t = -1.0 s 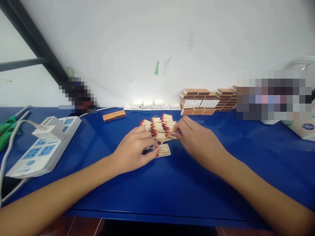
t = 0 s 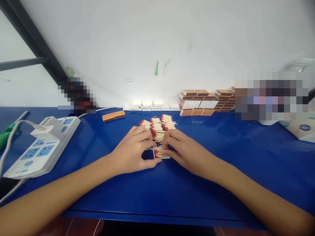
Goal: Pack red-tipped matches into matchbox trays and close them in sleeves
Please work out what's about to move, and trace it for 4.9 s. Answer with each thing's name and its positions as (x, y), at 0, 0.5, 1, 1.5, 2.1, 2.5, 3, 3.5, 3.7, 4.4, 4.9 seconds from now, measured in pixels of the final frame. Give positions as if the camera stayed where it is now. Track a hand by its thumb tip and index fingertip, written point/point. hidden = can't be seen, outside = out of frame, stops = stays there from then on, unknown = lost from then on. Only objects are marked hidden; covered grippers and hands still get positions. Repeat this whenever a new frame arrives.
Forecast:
right hand: (163, 150)/(165, 152) (163, 150)/(164, 154) (164, 150)/(162, 153) (163, 153)/(164, 154) (162, 155)/(162, 155) (163, 156)/(163, 155) (162, 156)/(165, 155) (164, 151)/(161, 153) (163, 153)/(163, 153) (168, 148)/(167, 149) (230, 87)/(244, 93)

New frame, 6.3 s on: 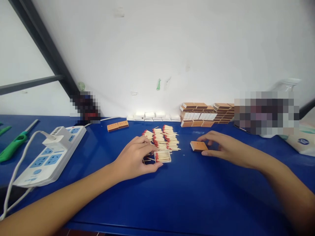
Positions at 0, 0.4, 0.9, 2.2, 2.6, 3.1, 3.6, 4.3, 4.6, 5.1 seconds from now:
orange matchbox sleeve: (199, 146) (187, 145) (178, 152) (178, 151) (169, 163) (130, 119) (114, 123) stops
white matchbox tray: (175, 116) (175, 116) (175, 116) (175, 116) (175, 116) (175, 116) (175, 116) (175, 116) (171, 117) (162, 123)
left hand: (161, 163)/(159, 152) (162, 161)/(158, 150) (162, 160)/(159, 149) (162, 161)/(160, 147) (168, 183)/(168, 153) (133, 125)/(126, 118) (115, 127)/(107, 121) (146, 140)/(148, 137) (147, 142)/(148, 140) (150, 144)/(150, 136)
right hand: (201, 150)/(198, 142) (189, 153)/(186, 143) (180, 160)/(174, 148) (181, 161)/(176, 146) (172, 173)/(166, 154) (179, 158)/(176, 144) (181, 156)/(177, 148) (185, 146)/(182, 145) (169, 120)/(168, 120) (165, 127)/(165, 129)

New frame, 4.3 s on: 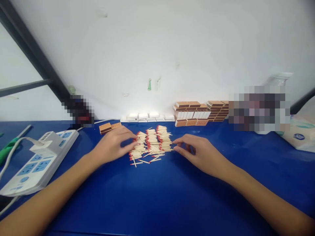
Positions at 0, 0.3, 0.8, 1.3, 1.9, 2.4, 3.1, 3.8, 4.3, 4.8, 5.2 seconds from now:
white matchbox tray: (169, 117) (163, 117) (153, 124) (150, 178) (153, 178) (152, 170) (153, 170) (152, 169) (152, 169) (139, 146) (138, 148)
left hand: (136, 143)/(138, 139) (137, 145)/(139, 142) (139, 146)/(140, 138) (148, 193)/(144, 172) (148, 189)/(143, 176) (150, 180)/(144, 169) (150, 179)/(145, 167) (150, 178)/(143, 168) (151, 178)/(144, 168) (136, 151)/(132, 146) (135, 154)/(130, 148)
right hand: (176, 148)/(174, 146) (161, 121)/(160, 121) (156, 128)/(156, 131) (159, 166)/(163, 168) (156, 159)/(161, 162) (157, 166)/(160, 169) (160, 156)/(161, 159) (166, 154)/(169, 156) (156, 169)/(158, 171) (154, 158)/(155, 160) (157, 153)/(159, 157)

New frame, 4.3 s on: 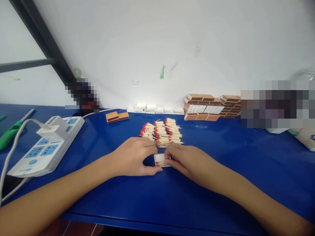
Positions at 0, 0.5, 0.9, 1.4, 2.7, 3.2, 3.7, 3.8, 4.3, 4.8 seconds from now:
white matchbox tray: (162, 160) (151, 136) (149, 139) (156, 146) (153, 140) (160, 152) (164, 160) (164, 159) stops
small bunch of red-tipped matches: hidden hidden hidden (169, 134) (172, 135) (162, 155) (166, 159) stops
left hand: (162, 169)/(154, 158) (148, 141)/(143, 135) (147, 144)/(141, 138) (154, 152)/(148, 144) (152, 145)/(146, 138) (158, 158)/(154, 151) (161, 166)/(158, 156) (162, 165)/(159, 156) stops
right hand: (167, 161)/(169, 163) (165, 149)/(166, 151) (168, 145)/(171, 148) (168, 137)/(170, 144) (173, 137)/(175, 140) (168, 151)/(169, 153) (180, 143)/(180, 140) (178, 143)/(179, 143) (176, 142)/(180, 145) (178, 141)/(183, 145)

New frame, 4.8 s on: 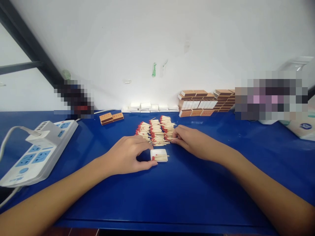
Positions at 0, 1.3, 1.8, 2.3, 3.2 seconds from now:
small bunch of red-tipped matches: (170, 138) (171, 139) (171, 137) (160, 154) (158, 154)
right hand: (172, 139)/(178, 143) (173, 139)/(179, 143) (175, 137)/(179, 140) (161, 154)/(164, 153) (164, 154)/(169, 158)

